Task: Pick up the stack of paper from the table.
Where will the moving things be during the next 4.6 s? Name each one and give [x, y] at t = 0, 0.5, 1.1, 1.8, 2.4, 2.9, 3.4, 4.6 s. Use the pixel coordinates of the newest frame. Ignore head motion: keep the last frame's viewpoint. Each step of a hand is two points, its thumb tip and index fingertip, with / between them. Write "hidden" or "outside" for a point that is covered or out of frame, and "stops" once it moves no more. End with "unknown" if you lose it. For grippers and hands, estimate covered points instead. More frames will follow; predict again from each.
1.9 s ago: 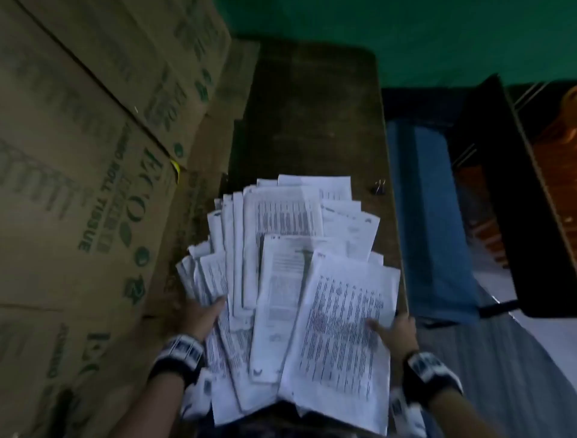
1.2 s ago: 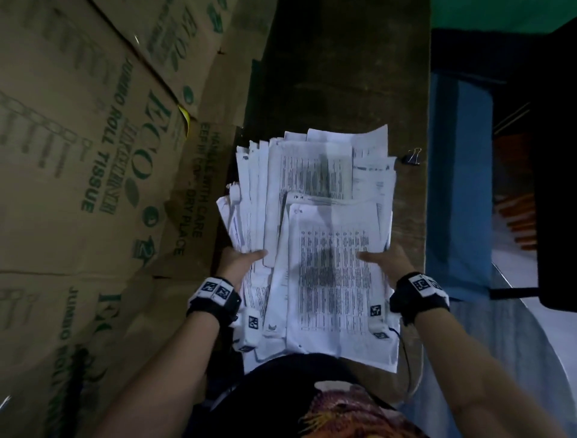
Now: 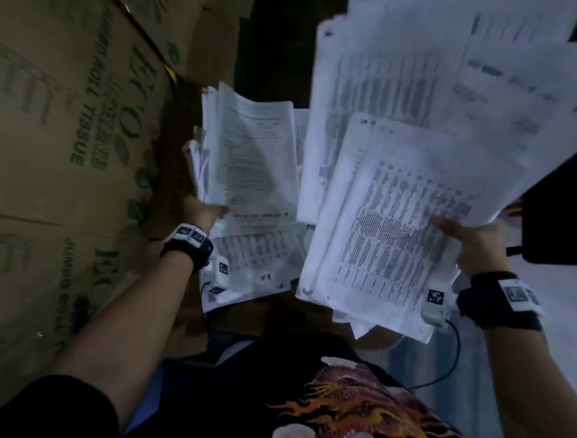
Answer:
stack of white printed papers: [361, 194] [298, 218] [304, 186] [345, 70] [334, 72] [338, 98] [341, 97] [326, 127]
left hand: [231, 205]/[207, 203] [260, 192]/[253, 201] [267, 213]/[259, 205] [276, 136]/[250, 107] [272, 115]/[244, 113] [270, 164]/[258, 147] [274, 147]/[254, 148] [257, 146]/[253, 109]
right hand: [433, 221]/[442, 209] [341, 224]/[348, 220] [345, 226]/[350, 218] [396, 142]/[404, 130] [377, 128]/[389, 131] [366, 177]/[380, 149] [364, 148]/[381, 128] [363, 166]/[379, 132]

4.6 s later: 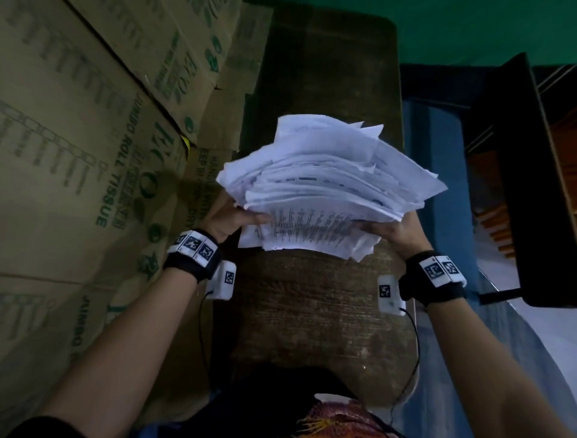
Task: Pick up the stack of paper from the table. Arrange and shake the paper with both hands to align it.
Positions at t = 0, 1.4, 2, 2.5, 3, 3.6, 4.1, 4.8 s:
stack of white printed papers: [323, 188] [324, 211] [325, 194] [336, 219] [307, 250] [305, 290] [306, 271] [324, 203]
left hand: [262, 205]/[259, 175] [278, 216]/[264, 189] [297, 199]/[290, 187] [288, 221]/[284, 206] [266, 244]/[266, 236] [261, 268]/[256, 252] [248, 265]/[243, 256] [260, 234]/[249, 227]
right hand: [357, 221]/[369, 191] [372, 237]/[393, 187] [352, 205]/[363, 187] [363, 232]/[377, 215] [343, 240]/[344, 223] [325, 255]/[318, 244] [373, 283]/[376, 266] [374, 255]/[380, 248]

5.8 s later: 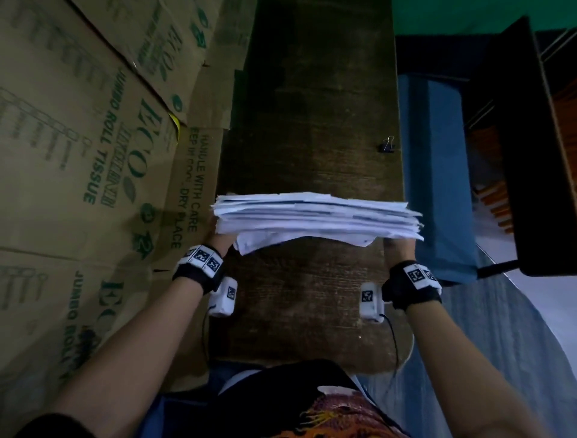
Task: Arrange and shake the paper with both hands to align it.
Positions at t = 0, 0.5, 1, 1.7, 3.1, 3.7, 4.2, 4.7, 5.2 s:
stack of white printed papers: [317, 208] [317, 224] [311, 249] [310, 279] [288, 268] [293, 252] [319, 195] [312, 175] [318, 183]

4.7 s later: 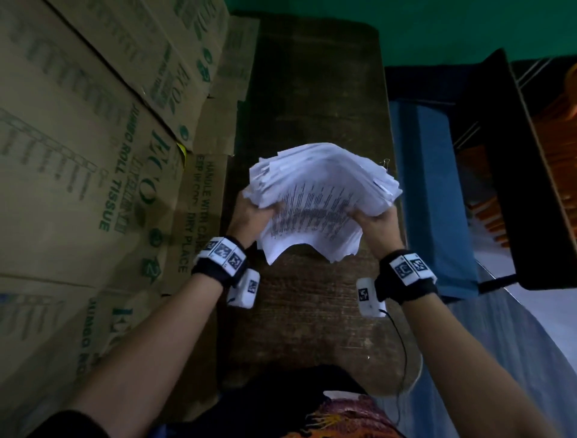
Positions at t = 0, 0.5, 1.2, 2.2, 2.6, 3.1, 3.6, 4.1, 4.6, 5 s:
stack of white printed papers: [317, 199] [322, 205] [306, 275] [309, 274] [312, 276] [310, 275] [308, 270] [304, 272] [310, 269] [310, 270]
left hand: [287, 205]/[282, 186] [278, 205]/[260, 184] [262, 252]/[262, 245] [268, 264]/[260, 255] [267, 262]/[262, 260] [282, 264]/[274, 255] [274, 255]/[270, 248] [266, 252]/[270, 257] [286, 266]/[268, 251] [286, 268]/[270, 255]
right hand: [347, 209]/[352, 197] [354, 220]/[357, 201] [322, 255]/[346, 241] [288, 246]/[259, 244] [296, 252]/[268, 246] [305, 239]/[295, 241] [302, 229]/[289, 232] [284, 245]/[272, 215] [324, 231]/[346, 226] [324, 214]/[308, 205]

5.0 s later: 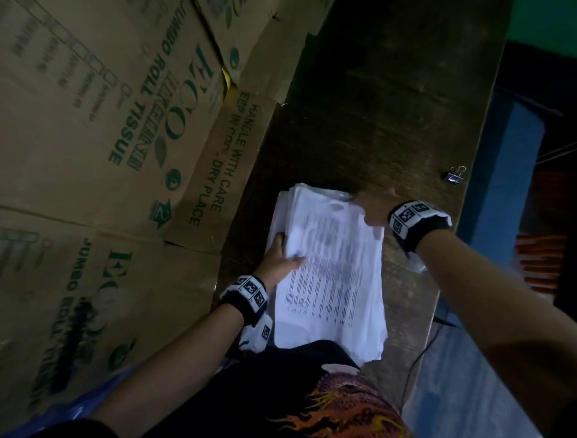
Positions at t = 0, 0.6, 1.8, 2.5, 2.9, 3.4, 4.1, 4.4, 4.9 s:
stack of white printed papers: [329, 268] [334, 270] [337, 274] [332, 269] [329, 267] [331, 274] [334, 279] [325, 275] [323, 273]
left hand: [304, 258]/[291, 236] [315, 257]/[306, 237] [356, 243]/[386, 224] [366, 214]/[380, 207] [350, 219]/[359, 190] [268, 259]/[262, 245] [282, 268]/[278, 253] [279, 258]/[283, 269] [297, 259]/[278, 253]
right hand: [366, 212]/[351, 194] [376, 209]/[374, 210] [389, 233]/[389, 221] [378, 250]/[383, 247] [372, 243]/[383, 231] [314, 235]/[282, 230] [313, 242]/[300, 238] [294, 242]/[293, 251] [343, 277]/[370, 275]

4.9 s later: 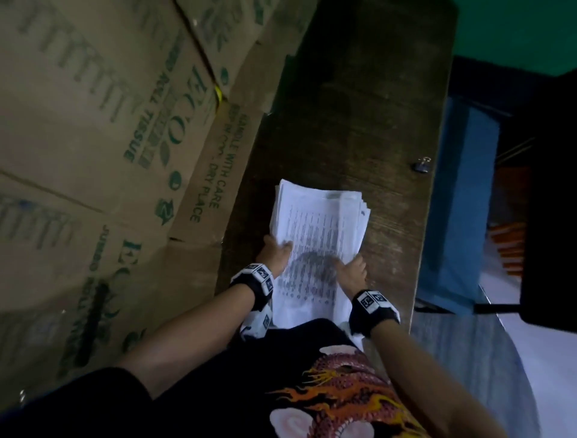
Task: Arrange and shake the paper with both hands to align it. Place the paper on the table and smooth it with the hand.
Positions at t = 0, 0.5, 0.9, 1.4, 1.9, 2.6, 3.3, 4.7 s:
stack of white printed papers: [316, 256] [363, 212] [367, 223] [365, 222] [370, 231] [357, 197] [343, 208] [368, 180]
left hand: [291, 243]/[273, 241] [321, 228]/[309, 206] [315, 221]/[311, 194] [329, 208]/[338, 195] [340, 221]/[357, 180] [289, 193]/[269, 176] [274, 204]/[273, 189] [319, 165]/[311, 145]
right hand: [334, 258]/[358, 257] [393, 247]/[399, 234] [416, 237]/[438, 203] [392, 235]/[404, 218] [385, 210]/[394, 216] [406, 235]/[417, 224] [400, 238]/[405, 228] [425, 184]/[434, 174]

